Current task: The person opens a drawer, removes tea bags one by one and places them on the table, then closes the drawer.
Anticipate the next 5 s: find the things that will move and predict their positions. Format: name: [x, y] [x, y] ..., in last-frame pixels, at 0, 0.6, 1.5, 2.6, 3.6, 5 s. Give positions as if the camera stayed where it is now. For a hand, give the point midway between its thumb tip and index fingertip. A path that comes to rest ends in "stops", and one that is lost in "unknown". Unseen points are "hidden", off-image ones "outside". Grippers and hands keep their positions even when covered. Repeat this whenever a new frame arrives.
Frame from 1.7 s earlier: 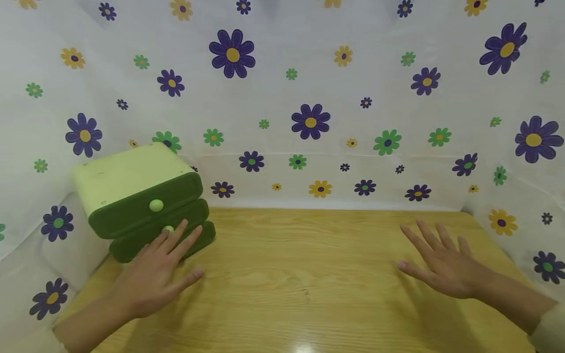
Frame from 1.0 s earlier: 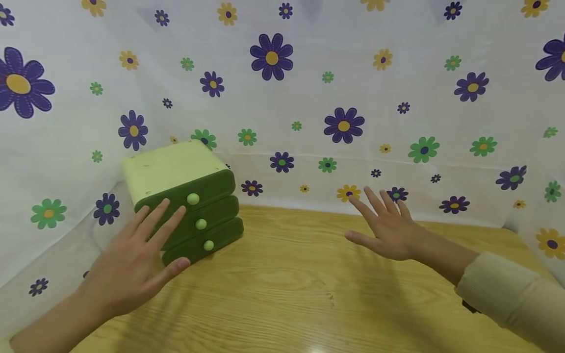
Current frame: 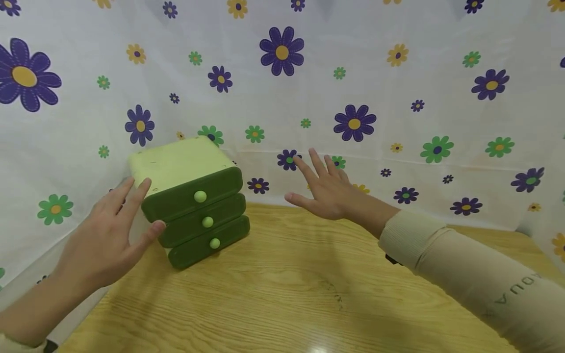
green three-drawer cabinet: [191, 196] [191, 196] [191, 196] [190, 196] [195, 199] [244, 203]
green drawer with round knob: [195, 196] [195, 196] [195, 196] [195, 196] [200, 199] [247, 207]
left hand: [158, 200] [143, 173] [137, 165] [151, 182] [157, 184] [208, 187]

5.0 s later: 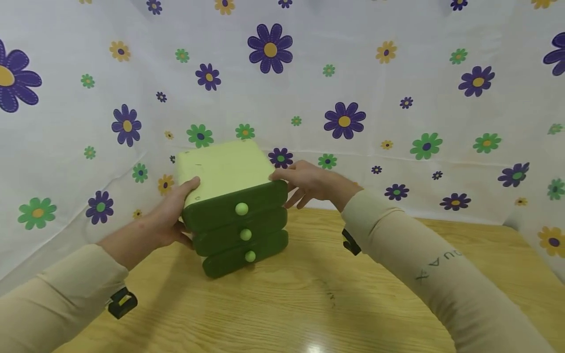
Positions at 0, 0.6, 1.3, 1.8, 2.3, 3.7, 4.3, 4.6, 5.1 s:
green three-drawer cabinet: [234, 203] [263, 203] [298, 203] [325, 204] [342, 204] [351, 195] stops
green drawer with round knob: [237, 207] [266, 208] [300, 210] [327, 211] [344, 211] [353, 201] stops
left hand: [197, 187] [227, 185] [262, 184] [287, 182] [304, 182] [313, 172] stops
right hand: [264, 183] [292, 186] [328, 191] [356, 195] [375, 196] [382, 187] [381, 178] [374, 166] [368, 168]

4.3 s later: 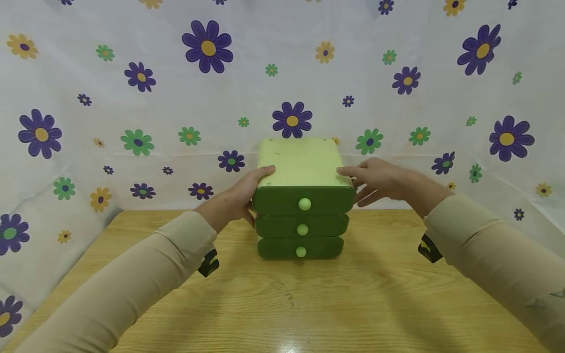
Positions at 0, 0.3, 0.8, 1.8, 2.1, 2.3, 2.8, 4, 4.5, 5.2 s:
green drawer with round knob: [305, 200] [304, 200] [304, 200] [304, 200] [304, 200] [304, 200] [304, 200] [305, 202] [307, 211] [309, 221]
left hand: [264, 174] [264, 175] [264, 175] [249, 201] [263, 211] [276, 211] [303, 207] [306, 207] [307, 216] [312, 233]
right hand: [329, 176] [322, 164] [317, 166] stops

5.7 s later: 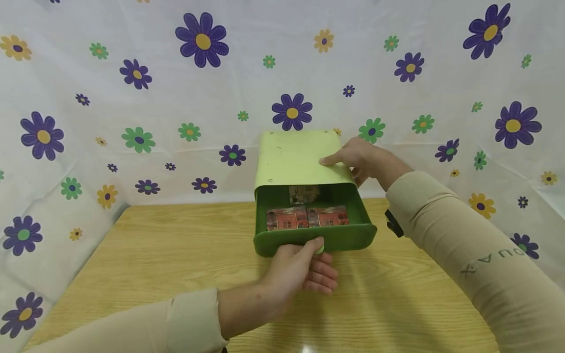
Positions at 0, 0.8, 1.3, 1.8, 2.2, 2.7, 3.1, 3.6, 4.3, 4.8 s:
green drawer with round knob: [313, 224] [314, 233] stops
left hand: [317, 244] [320, 262] [319, 267] [320, 274] [319, 277] [300, 280] [258, 283] [233, 246] [250, 218] [286, 223]

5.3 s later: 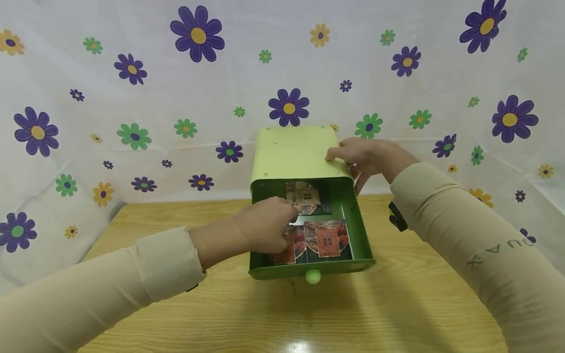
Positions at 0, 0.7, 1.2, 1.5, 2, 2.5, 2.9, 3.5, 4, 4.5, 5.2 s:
red and black tea bag: [287, 249] [288, 248] [290, 244] [290, 245] [288, 227] [262, 213] [221, 211] [186, 232] [175, 245] [173, 233] [167, 212]
left hand: [278, 230] [279, 232] [284, 226] [283, 226] [284, 207] [256, 189] [220, 189] [188, 209] [182, 224] [176, 218] [170, 199]

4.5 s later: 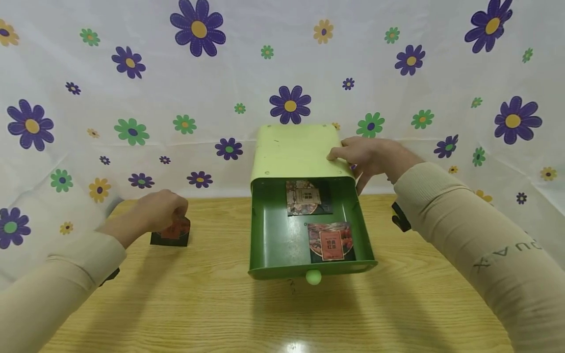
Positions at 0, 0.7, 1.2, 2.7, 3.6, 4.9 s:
red and black tea bag: [171, 231] [166, 210] [147, 215] [165, 217] [159, 217] [155, 211]
left hand: [174, 216] [168, 196] [151, 200] [165, 212] [163, 221] [166, 198]

